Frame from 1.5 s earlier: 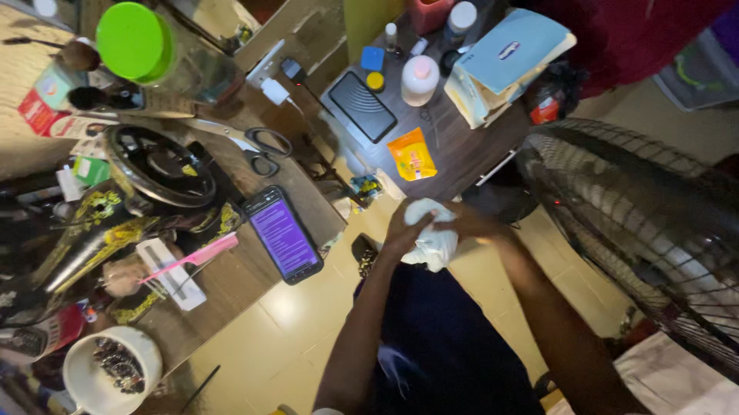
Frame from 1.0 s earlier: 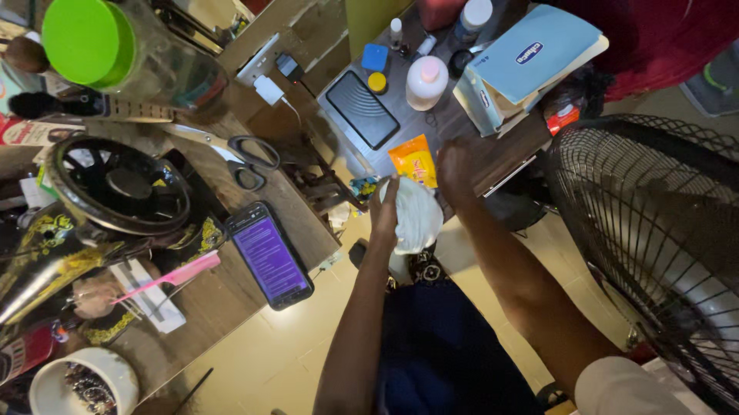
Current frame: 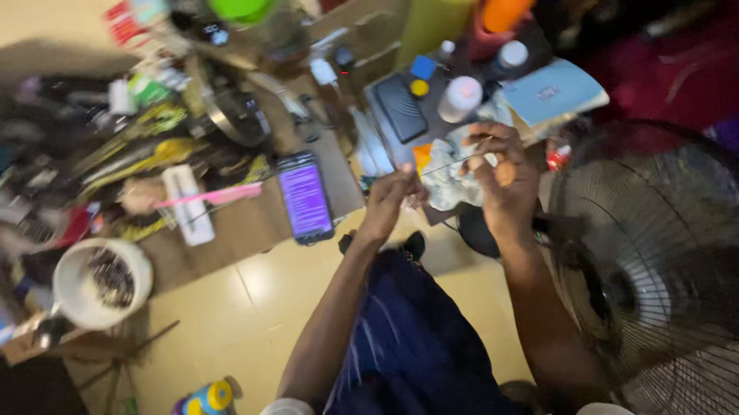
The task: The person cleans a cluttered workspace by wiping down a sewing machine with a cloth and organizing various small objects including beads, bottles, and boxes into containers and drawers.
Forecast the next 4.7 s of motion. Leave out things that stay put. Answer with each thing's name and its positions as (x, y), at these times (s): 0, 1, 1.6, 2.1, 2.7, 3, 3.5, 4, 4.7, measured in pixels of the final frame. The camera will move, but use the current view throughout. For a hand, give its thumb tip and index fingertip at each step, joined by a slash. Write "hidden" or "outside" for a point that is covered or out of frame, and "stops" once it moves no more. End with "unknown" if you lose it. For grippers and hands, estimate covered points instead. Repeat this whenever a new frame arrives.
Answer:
white bowl of beads: (102, 284) (102, 284) (96, 291) (87, 295) (166, 261) (176, 272) stops
left hand: (408, 170)/(419, 193) (9, 315)/(27, 302) (109, 309)/(93, 295) (34, 335)/(11, 336) (98, 291)/(68, 282) (96, 257)/(24, 243) (388, 150)/(380, 122) (445, 127)/(439, 112) (426, 79)/(430, 78)
right hand: (468, 165)/(472, 159) (46, 300)/(49, 295) (45, 300)/(46, 296) (58, 289)/(54, 283) (154, 261)/(143, 243) (166, 242)/(161, 228) (431, 113)/(432, 109) (464, 110)/(467, 101) (426, 100)/(427, 97)

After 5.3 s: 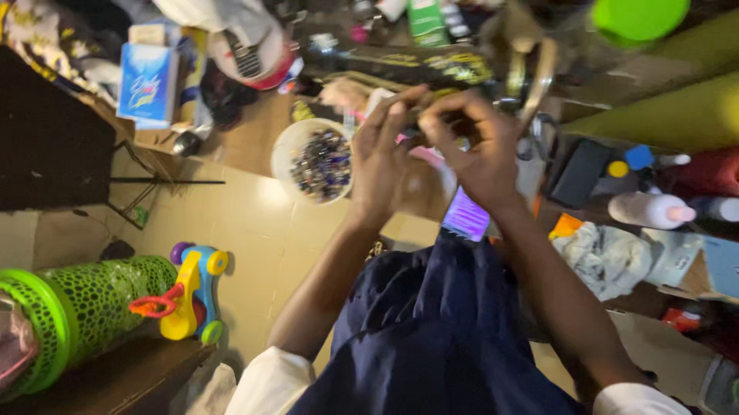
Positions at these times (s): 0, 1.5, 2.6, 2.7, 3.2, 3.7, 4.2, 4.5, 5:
left hand: (399, 109)/(417, 94) (701, 152)/(704, 155) (698, 192)/(700, 200) (702, 182)/(705, 188) outside (375, 151)/(380, 151) (276, 175)/(283, 175) (289, 182)/(293, 181) (284, 179)/(286, 178)
right hand: (429, 123)/(435, 116) outside (681, 198)/(683, 201) (688, 193)/(701, 200) outside (379, 140)/(382, 145) (311, 166)/(314, 168) (312, 171)/(317, 169) (316, 168)/(324, 169)

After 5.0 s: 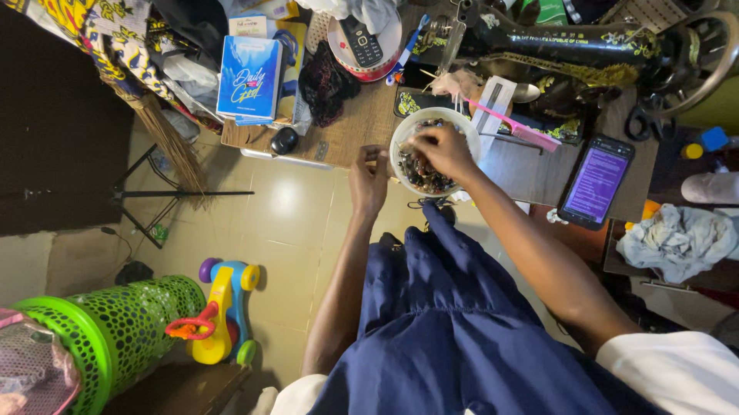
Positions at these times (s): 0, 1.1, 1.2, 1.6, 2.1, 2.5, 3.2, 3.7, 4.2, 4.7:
white bowl of beads: (434, 153) (434, 153) (434, 153) (434, 153) (434, 153) (434, 153) (446, 156) (486, 171) (675, 225) (722, 239)
smartphone in black case: (596, 182) (596, 182) (596, 182) (596, 182) (596, 182) (616, 176) (650, 207) stops
left hand: (384, 152)/(383, 151) (545, 198)/(550, 189) (574, 207)/(581, 197) (727, 268)/(718, 263) (699, 239)/(696, 218) (536, 222)/(526, 207) (405, 155)/(391, 142) (451, 151)/(432, 133) (630, 194)/(613, 159) (647, 235)/(629, 208)
right hand: (411, 143)/(414, 145) (548, 200)/(534, 196) (575, 211)/(558, 208) (721, 269)/(709, 263) (697, 242)/(708, 228) (566, 193)/(646, 172) (465, 175)/(520, 151) (511, 201)/(535, 172) (672, 259)/(706, 243) (731, 274)/outside

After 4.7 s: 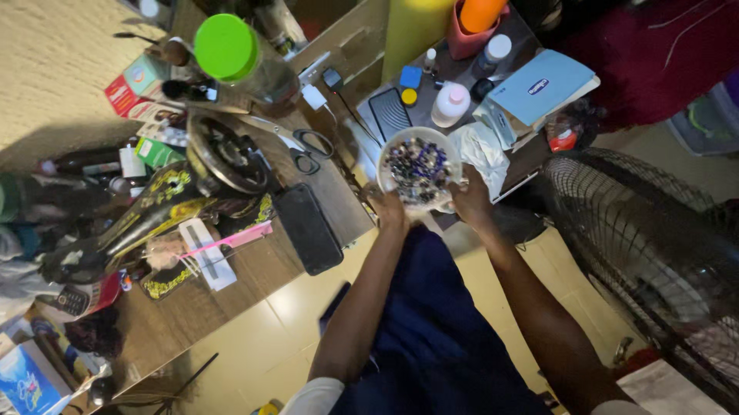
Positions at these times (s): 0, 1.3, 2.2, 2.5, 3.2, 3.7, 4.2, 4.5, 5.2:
pale grey cloth: (480, 158) (480, 158) (480, 158) (490, 187) (459, 241) (176, 385) (133, 363) (154, 354) (154, 354)
white bowl of beads: (419, 168) (388, 145) (434, 140) (446, 107) stops
smartphone in black case: (309, 228) (309, 228) (309, 228) (309, 228) (309, 228) (309, 228) (309, 228) (276, 232) (393, 157)
white bottle with pink cap: (450, 104) (439, 166) (442, 190) (445, 175) stops
left hand: (396, 195)/(372, 185) (365, 167)/(369, 163) (424, 168)/(407, 153) (433, 176)/(429, 168) (440, 219)/(418, 175) (189, 358)/(188, 334) (187, 361)/(122, 369) (262, 268)/(237, 254) (395, 159)/(370, 161)
right hand: (449, 186)/(456, 168) (442, 171)/(442, 158) (446, 202)/(443, 186) (482, 191)/(483, 186) (477, 228)/(484, 222) outside (243, 302)/(244, 268) (280, 277)/(304, 227) (391, 196)/(422, 154)

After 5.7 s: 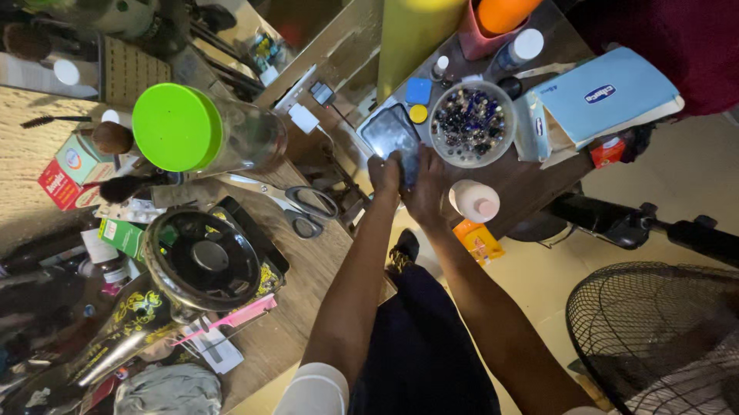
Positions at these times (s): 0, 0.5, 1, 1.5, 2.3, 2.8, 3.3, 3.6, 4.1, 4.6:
smartphone in black case: (391, 141) (395, 136) (373, 134) stops
pink tail comb: (234, 317) (234, 317) (234, 317) (219, 306) (223, 288) (233, 301) (275, 304) (315, 326) (392, 313) (499, 297)
flat white packet: (212, 344) (212, 344) (212, 344) (206, 303) (225, 271) (215, 265) (186, 250) stops
black-handled scissors: (285, 201) (285, 201) (288, 217) (253, 223) stops
thin dark metal tool: hidden hidden hidden (197, 373) (213, 369) (189, 392) (274, 393) (330, 383) (417, 367) (574, 369)
left hand: (397, 153)/(394, 157) (397, 145)/(376, 150) (327, 258)/(301, 233) (214, 357)/(197, 350) (186, 390)/(198, 365) (158, 414)/(178, 370) (243, 382)/(266, 364) (273, 400)/(302, 391) (381, 355)/(404, 358) (543, 346)/(563, 360)
right hand: (401, 176)/(422, 143) (400, 178)/(422, 145) (302, 240)/(295, 226) (210, 355)/(204, 351) (209, 373)/(210, 365) (215, 383)/(228, 385) (271, 383)/(275, 384) (305, 390)/(301, 391) (451, 410)/(436, 406) outside

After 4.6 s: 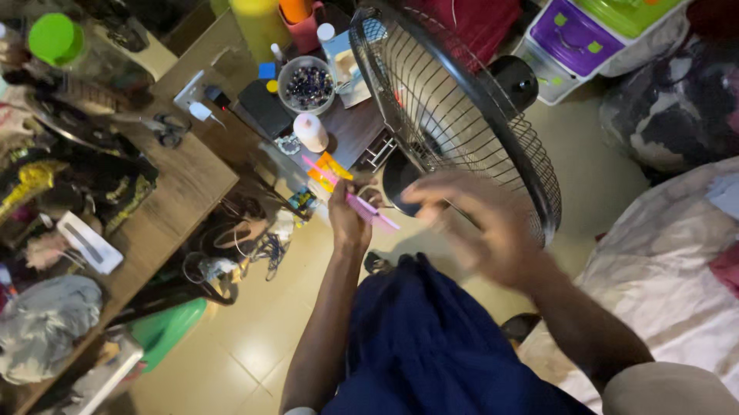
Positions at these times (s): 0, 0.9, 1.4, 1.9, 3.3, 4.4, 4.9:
pink tail comb: (353, 197) (445, 147) (533, 133) (549, 149) (367, 176) (375, 167) (386, 144)
black standing fan: (462, 121) (499, 120) (602, 110) (670, 114) (449, 139) stops
dark drawer with metal handle: (381, 159) (381, 159) (381, 159) (381, 159) (368, 147) (332, 147) (332, 147)
left hand: (341, 181)/(355, 187) (451, 135)/(458, 137) (541, 124)/(550, 128) (554, 138)/(562, 139) (367, 177)/(369, 177) (375, 179)/(371, 174) (367, 189)/(356, 182)
right hand: (432, 214)/(420, 199) (557, 58)/(556, 44) (656, 47)/(651, 33) (696, 61)/(690, 52) (382, 170)/(373, 160) (371, 172)/(370, 170) (384, 140)/(384, 141)

